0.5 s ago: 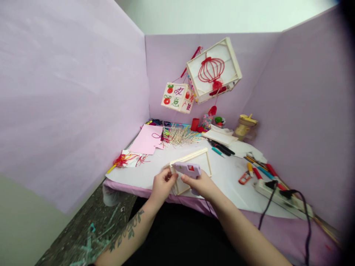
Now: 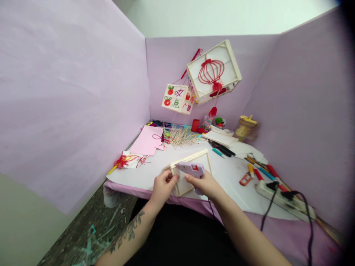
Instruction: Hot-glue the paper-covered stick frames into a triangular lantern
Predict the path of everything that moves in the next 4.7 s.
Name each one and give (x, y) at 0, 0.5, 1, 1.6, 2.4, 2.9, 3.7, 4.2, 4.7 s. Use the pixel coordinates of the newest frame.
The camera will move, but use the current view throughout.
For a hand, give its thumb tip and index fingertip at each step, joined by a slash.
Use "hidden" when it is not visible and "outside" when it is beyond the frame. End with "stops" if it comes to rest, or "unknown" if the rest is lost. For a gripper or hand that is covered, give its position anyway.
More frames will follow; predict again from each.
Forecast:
lilac hot glue gun: (192, 171) (191, 172) (190, 169) (188, 169) (192, 167) (195, 166) (199, 165) (202, 164) (206, 162)
right hand: (183, 176)/(183, 175) (181, 177)/(181, 175) (181, 176)/(179, 172) (181, 176)/(180, 173) (184, 174)/(185, 173) (188, 173)/(189, 171) (191, 172)/(191, 168) (195, 169)/(195, 168) (198, 167)/(199, 165)

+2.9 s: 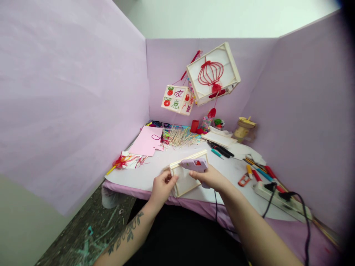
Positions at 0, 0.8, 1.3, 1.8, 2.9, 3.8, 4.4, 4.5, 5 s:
lilac hot glue gun: (195, 166) (198, 166) (201, 164) (205, 163) (217, 157) (223, 155) stops
right hand: (187, 173)/(189, 172) (191, 173)/(191, 169) (194, 170)/(195, 169) (198, 168)/(198, 166) (207, 162)/(214, 164) (214, 159)/(221, 163) (212, 159)/(217, 164) (211, 160)/(216, 165) (212, 159)/(218, 162)

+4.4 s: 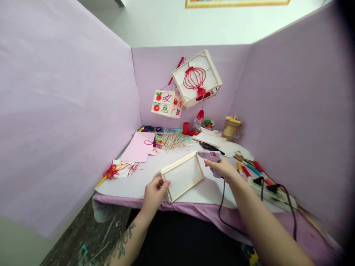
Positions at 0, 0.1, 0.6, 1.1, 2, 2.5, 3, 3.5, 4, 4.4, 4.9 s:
triangular paper-and-stick lantern frame: (183, 176) (182, 176) (183, 176) (181, 175) (176, 172) (177, 173) (181, 164) (181, 167) (179, 166) (178, 168) (186, 168)
lilac hot glue gun: (211, 158) (210, 158) (211, 157) (213, 158) (223, 171) (216, 174) (227, 166) (222, 164) (220, 167) (216, 171) (224, 160)
left hand: (169, 181)/(168, 183) (169, 181)/(168, 182) (169, 181)/(168, 183) (165, 179)/(165, 180) (155, 187)/(155, 179) (160, 188)/(162, 184) (157, 166)/(163, 168) (159, 176)/(165, 166) (161, 177)/(162, 174) (159, 178)/(158, 178) (161, 165)/(158, 158)
right hand: (202, 161)/(207, 165) (201, 161)/(207, 166) (203, 160)/(209, 163) (205, 162)/(208, 165) (213, 170)/(212, 168) (206, 175)/(204, 173) (217, 166)/(214, 168) (212, 164)/(210, 165) (211, 167)/(210, 166) (207, 171)/(205, 168) (221, 154)/(217, 157)

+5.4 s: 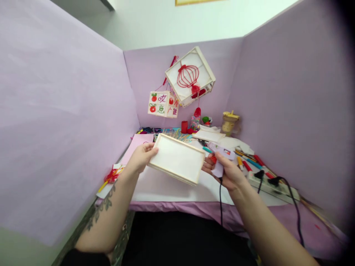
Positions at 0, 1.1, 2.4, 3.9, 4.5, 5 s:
triangular paper-and-stick lantern frame: (177, 158) (173, 141) (173, 141) hidden (185, 129) (175, 137)
lilac hot glue gun: (222, 155) (204, 162) (208, 166) stops
left hand: (161, 149)/(162, 146) (154, 138)/(154, 134) (153, 124)/(155, 125) (160, 127)/(165, 128) (168, 133)/(168, 130) (158, 127)/(160, 127)
right hand: (213, 153)/(210, 159) (212, 163)/(203, 159) unknown

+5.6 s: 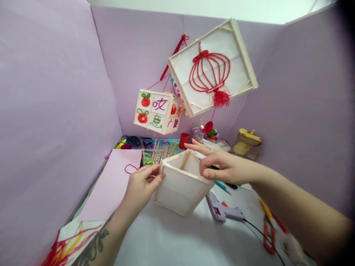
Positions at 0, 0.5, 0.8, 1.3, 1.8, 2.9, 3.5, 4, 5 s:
triangular paper-and-stick lantern frame: (184, 183) (183, 183) (184, 182) (184, 183) (197, 179) (185, 199) (187, 199) (193, 233) (183, 198)
lilac hot glue gun: (222, 210) (222, 210) (222, 210) (222, 210) (222, 210) (222, 210) (222, 210) (222, 210) (240, 178)
left hand: (163, 174)/(164, 170) (163, 175)/(165, 169) (164, 175)/(165, 170) (161, 178)/(165, 173) (159, 188)/(164, 181) (163, 221)/(158, 207) (161, 220)/(159, 217) (164, 230)/(162, 221) (167, 221)/(159, 218)
right hand: (200, 175)/(203, 179) (246, 144)/(250, 143) (225, 179)/(223, 174) (218, 187)/(224, 190) (219, 201)/(212, 202) (202, 226)/(205, 222) (202, 225)/(202, 228) (209, 228)/(204, 221) (254, 185)/(248, 178)

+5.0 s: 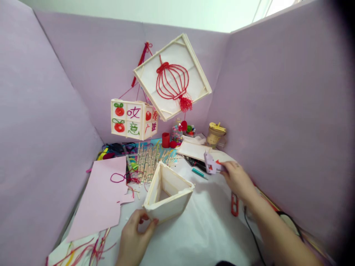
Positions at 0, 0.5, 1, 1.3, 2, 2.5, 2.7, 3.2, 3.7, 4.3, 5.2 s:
triangular paper-and-stick lantern frame: (168, 194) (168, 194) (169, 195) (170, 195) (172, 194) (173, 193) (174, 194) (174, 192) (172, 192) (175, 204) (170, 202)
lilac hot glue gun: (214, 165) (223, 160) (217, 174) (209, 160) (198, 154) (190, 160) (181, 163) (172, 158) (171, 165) stops
left hand: (155, 217)/(149, 217) (155, 217)/(149, 219) (158, 221)/(151, 223) (157, 222)/(150, 223) (156, 222)/(152, 221) (156, 223)/(153, 222) (157, 223)/(153, 223) (160, 224)/(154, 222) (154, 221)/(149, 218) (154, 233)/(154, 229) (157, 229)/(158, 228)
right hand: (222, 169)/(218, 164) (232, 166)/(232, 165) (227, 180)/(226, 176) (218, 165)/(216, 162) (206, 158)/(204, 153) (200, 163)/(197, 161) (191, 166)/(188, 164) (182, 159)/(177, 154) (192, 201)/(190, 192) (198, 200)/(187, 202) (200, 212)/(195, 203)

